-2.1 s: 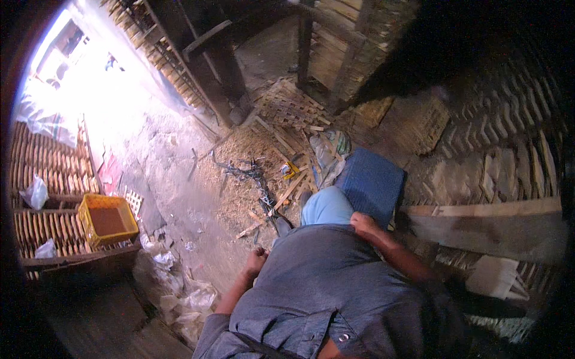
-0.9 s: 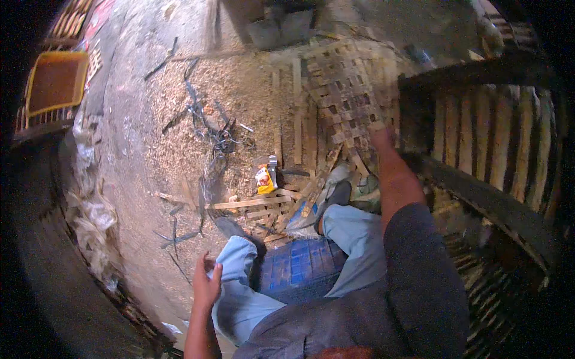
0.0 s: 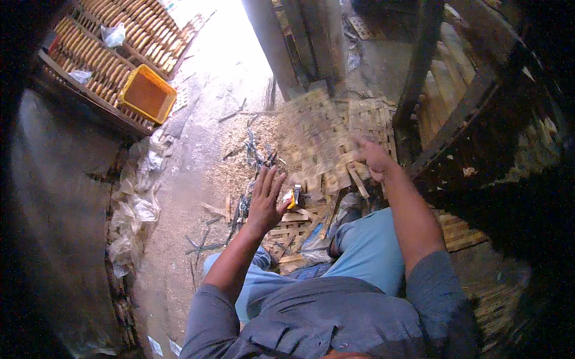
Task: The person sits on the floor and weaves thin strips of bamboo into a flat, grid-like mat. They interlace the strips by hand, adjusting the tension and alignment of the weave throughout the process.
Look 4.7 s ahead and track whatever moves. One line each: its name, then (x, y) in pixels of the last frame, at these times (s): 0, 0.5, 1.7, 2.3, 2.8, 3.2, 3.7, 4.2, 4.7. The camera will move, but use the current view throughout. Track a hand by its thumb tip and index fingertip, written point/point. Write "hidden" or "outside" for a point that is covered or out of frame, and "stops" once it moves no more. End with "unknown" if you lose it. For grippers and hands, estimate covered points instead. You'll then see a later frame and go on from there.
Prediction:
weathered woven bamboo mat: (316, 139) (258, 165) (261, 186) (242, 182) (246, 186) (247, 182) (242, 178) (239, 178) (236, 177)
long pale bamboo strip: hidden hidden (342, 164) (353, 165) (350, 150) (285, 135) (289, 149) (282, 135) (264, 137)
left hand: (287, 203)/(283, 180) (226, 186)/(228, 181) (254, 214)/(273, 217) (238, 210)/(236, 211) (239, 206)/(237, 208) (240, 208)/(240, 207) (238, 207)/(236, 204) (238, 207)/(237, 206) (238, 208)/(238, 209)
right hand: (353, 155)/(348, 146) (315, 143)/(303, 143) (289, 166)/(281, 163) (361, 190)/(362, 189) (356, 170)/(356, 170) (301, 186)/(296, 180) (300, 183)/(297, 179) (295, 177)/(293, 173) (288, 181)/(285, 175)

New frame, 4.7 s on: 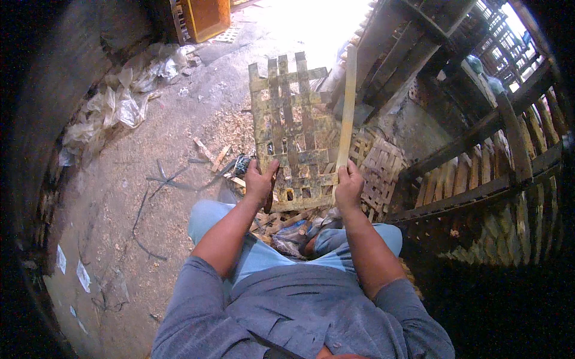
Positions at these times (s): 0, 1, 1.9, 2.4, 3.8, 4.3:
weathered woven bamboo mat: (292, 133) (302, 175) (303, 204) (306, 200) (308, 156) (306, 155)
long pale bamboo strip: (347, 118) (315, 126) (297, 157) (301, 166) (349, 162) (347, 160)
left hand: (277, 161)/(270, 162) (294, 170)/(269, 140) (291, 174)/(266, 157) (291, 169)/(261, 145) (280, 160)/(276, 151) (278, 160)/(273, 151)
right hand: (342, 166)/(340, 159) (334, 175)/(329, 167) (322, 188)/(315, 179) (323, 189)/(317, 180) (353, 194)/(346, 179) (351, 194)/(343, 178)

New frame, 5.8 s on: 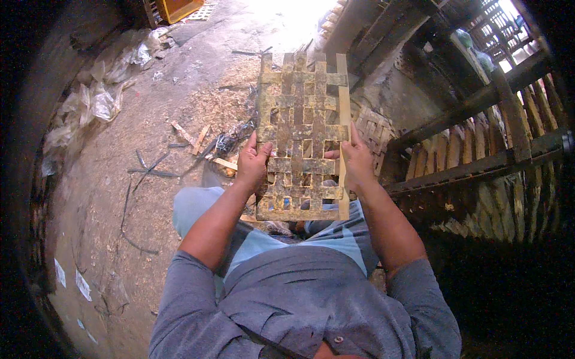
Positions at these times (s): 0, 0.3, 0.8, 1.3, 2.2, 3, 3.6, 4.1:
weathered woven bamboo mat: (303, 137) (302, 135) (287, 128) (289, 128) (298, 129) (300, 122) (182, 106) (190, 108)
long pale bamboo strip: (344, 133) (344, 130) (328, 128) (331, 129) (341, 122) (343, 118) (204, 94) (212, 96)
left hand: (270, 144)/(256, 133) (270, 143)/(259, 131) (259, 138)/(244, 130) (259, 138)/(249, 130) (267, 141)/(259, 128) (262, 137)/(257, 125) (169, 121)/(170, 121) (170, 117)/(171, 119)
right hand: (343, 143)/(349, 123) (341, 141)/(347, 120) (330, 187)/(339, 157) (330, 192)/(338, 162) (340, 136)/(350, 115) (338, 132)/(347, 108) (315, 167)/(315, 164) (302, 175)/(313, 174)

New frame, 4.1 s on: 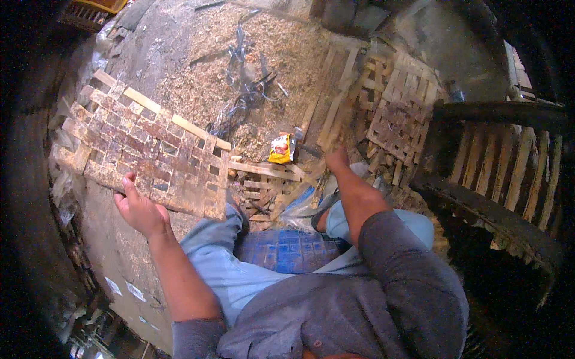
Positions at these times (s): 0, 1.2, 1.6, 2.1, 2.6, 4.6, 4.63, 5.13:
weathered woven bamboo mat: (144, 148) (142, 158) (136, 156) (132, 159) (137, 158) (186, 115) (182, 116) (182, 118)
long pale bamboo strip: (166, 114) (151, 124) (145, 127) (141, 129) (145, 129) hidden hidden (207, 102)
open-weave bamboo lattice: hidden hidden hidden hidden hidden (377, 95) (379, 100) (288, 181)
tightly woven bamboo mat: (403, 108) (403, 108) (403, 108) (403, 108) (403, 108) hidden hidden (393, 102)
left hand: (124, 177)/(129, 174) (123, 179)/(127, 178) (127, 173)/(130, 170) (125, 175)/(127, 173) (124, 181)/(125, 181) (174, 124)/(178, 122) (174, 123)/(178, 120) (163, 133)/(165, 131)
right hand: (323, 153)/(337, 147) (305, 176)/(302, 168) (311, 175)/(310, 167) (306, 157)/(304, 153) (294, 174)/(294, 161) (398, 95)/(396, 93) (393, 98)/(392, 96) (395, 126)/(399, 125)

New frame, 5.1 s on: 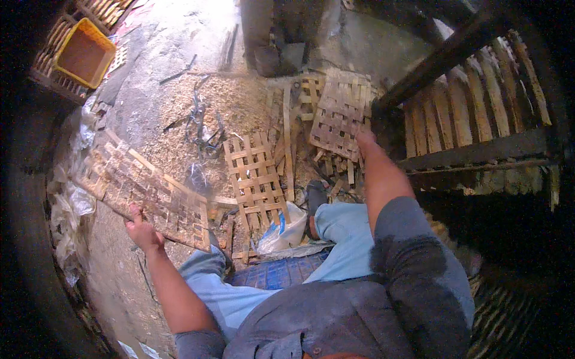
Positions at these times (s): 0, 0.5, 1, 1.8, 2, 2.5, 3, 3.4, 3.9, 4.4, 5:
weathered woven bamboo mat: (146, 190) (155, 184) (161, 188) (161, 188) (163, 182) (162, 185) (163, 186) (161, 182) (168, 189) (165, 189) (170, 180)
long pale bamboo strip: (162, 172) (169, 168) (175, 172) (174, 171) (177, 167) (175, 168) (174, 165) hidden hidden hidden hidden
tightly woven bamboo mat: (341, 115) (339, 109) (322, 102) (256, 158) stops
light bamboo strip: hidden hidden hidden (329, 154) (303, 161) (283, 173) stops
brown bamboo strip: hidden hidden hidden hidden hidden hidden (339, 119) (331, 127) (288, 144) (280, 147) (280, 147)
left hand: (133, 205)/(136, 203) (137, 197)/(141, 197) (141, 195)/(146, 194) (141, 197)/(144, 196) (143, 194)/(146, 193) (142, 195)/(146, 195) (144, 195)/(148, 194) (143, 195)/(152, 201) (144, 201)/(152, 203) (140, 201)/(149, 206) (146, 196)/(152, 200)
right hand: (350, 137)/(354, 134) (354, 141)/(360, 149) (344, 141)/(341, 145) (332, 169)/(338, 161) (315, 169)/(315, 167) (339, 159)/(346, 157) (339, 145)/(341, 145) (324, 146)/(324, 145) (308, 174)/(308, 174) (338, 156)/(345, 156) (336, 152)/(337, 156)

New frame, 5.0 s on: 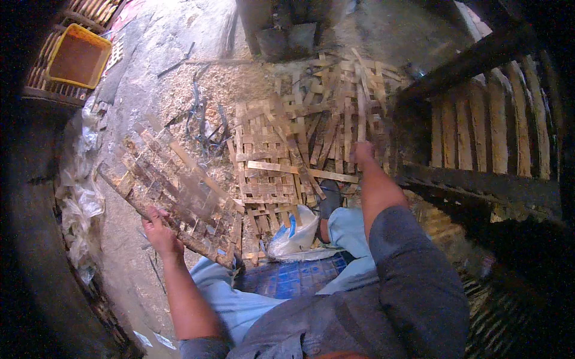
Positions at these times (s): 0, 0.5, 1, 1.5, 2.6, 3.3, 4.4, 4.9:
weathered woven bamboo mat: (172, 188) (171, 189) (176, 190) (175, 190) (182, 199) (217, 230) (222, 248) (213, 260)
long pale bamboo strip: hidden hidden hidden hidden hidden (270, 230) (277, 260) (269, 276)
dark weathered bamboo strip: hidden hidden (389, 131) (391, 117) (314, 96) (270, 1) (168, 148) (165, 173)
tan bamboo strip: (361, 112) (331, 115) (317, 126) (317, 126) hidden hidden hidden hidden
left hand: (149, 208)/(156, 211) (149, 208)/(157, 212) (150, 207)/(159, 211) (152, 208)/(159, 211) (155, 208)/(162, 202) (168, 231)/(171, 222) (170, 239)/(175, 233) (170, 238)/(177, 233)
right hand: (352, 145)/(354, 148) (348, 155)/(346, 154) (376, 160)/(379, 160) (382, 144)/(383, 141) (320, 151)/(318, 139) (340, 127)/(332, 72) (298, 211)/(267, 162) (273, 231)/(258, 174)

